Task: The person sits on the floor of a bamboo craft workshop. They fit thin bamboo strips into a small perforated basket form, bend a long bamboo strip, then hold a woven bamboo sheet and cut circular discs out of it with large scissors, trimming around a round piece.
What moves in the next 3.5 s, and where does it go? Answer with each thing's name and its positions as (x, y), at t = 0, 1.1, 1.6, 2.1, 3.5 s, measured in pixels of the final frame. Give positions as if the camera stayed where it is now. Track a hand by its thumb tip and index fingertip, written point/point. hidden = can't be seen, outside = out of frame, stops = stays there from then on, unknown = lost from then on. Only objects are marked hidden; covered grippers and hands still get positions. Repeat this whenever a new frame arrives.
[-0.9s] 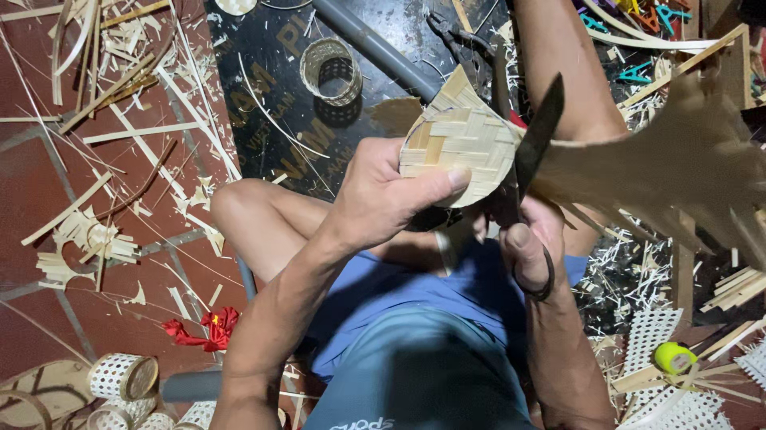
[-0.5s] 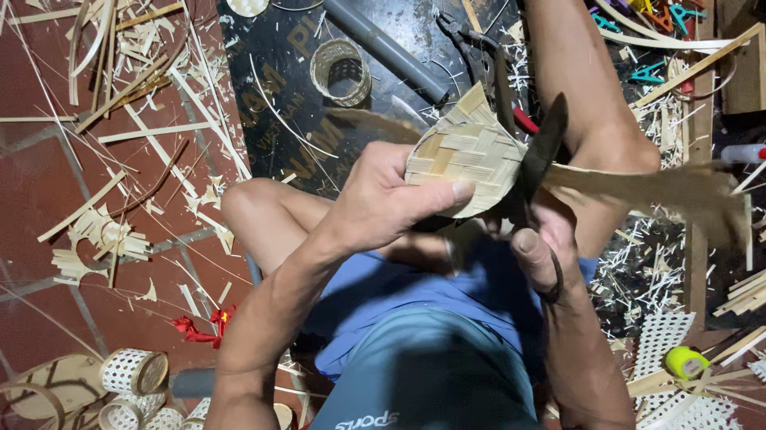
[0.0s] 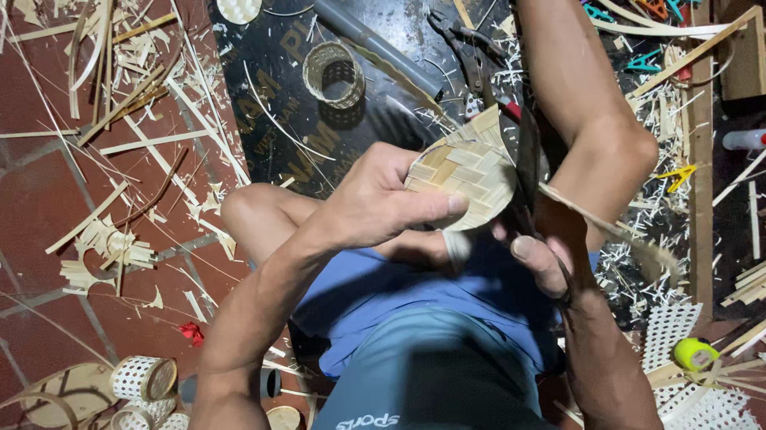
woven bamboo disc: (464, 174) (453, 207) (437, 223) (428, 234) (384, 236)
large black scissors: (529, 205) (513, 223) (504, 226) (501, 235) (506, 215)
woven bamboo sheet: (616, 233) (605, 134) stops
left hand: (455, 205)/(475, 193) (440, 230)/(423, 237) (422, 241)/(406, 237) (409, 250)/(382, 241) (372, 253)/(390, 235)
right hand: (516, 244)/(495, 196) (513, 266)/(491, 208) (491, 266)/(478, 214) (493, 271)/(475, 210) (492, 241)/(478, 197)

